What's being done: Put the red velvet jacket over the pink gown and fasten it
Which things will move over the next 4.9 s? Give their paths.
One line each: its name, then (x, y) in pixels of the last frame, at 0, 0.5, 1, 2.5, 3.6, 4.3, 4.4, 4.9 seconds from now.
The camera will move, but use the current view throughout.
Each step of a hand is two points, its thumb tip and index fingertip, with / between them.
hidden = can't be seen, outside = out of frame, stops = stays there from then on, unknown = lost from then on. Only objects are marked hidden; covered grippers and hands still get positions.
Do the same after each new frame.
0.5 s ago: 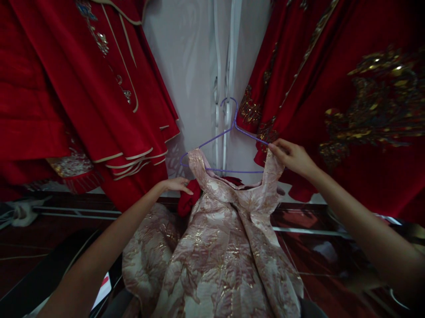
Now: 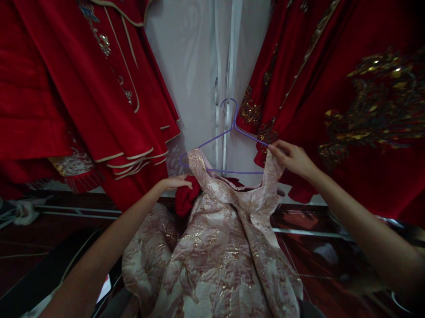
red velvet jacket: (187, 196) (183, 189) (196, 173) (222, 164) (229, 175) (223, 178) stops
left hand: (193, 187)/(197, 183) (184, 172)/(184, 173) (219, 132)/(214, 133) (203, 140)/(204, 142) (230, 176)/(229, 167) (224, 171)/(221, 167) stops
right hand: (270, 148)/(271, 153) (270, 148)/(271, 153) (267, 152)/(274, 160) (292, 151)/(290, 147) (229, 168)/(232, 164) (229, 176)/(231, 167) stops

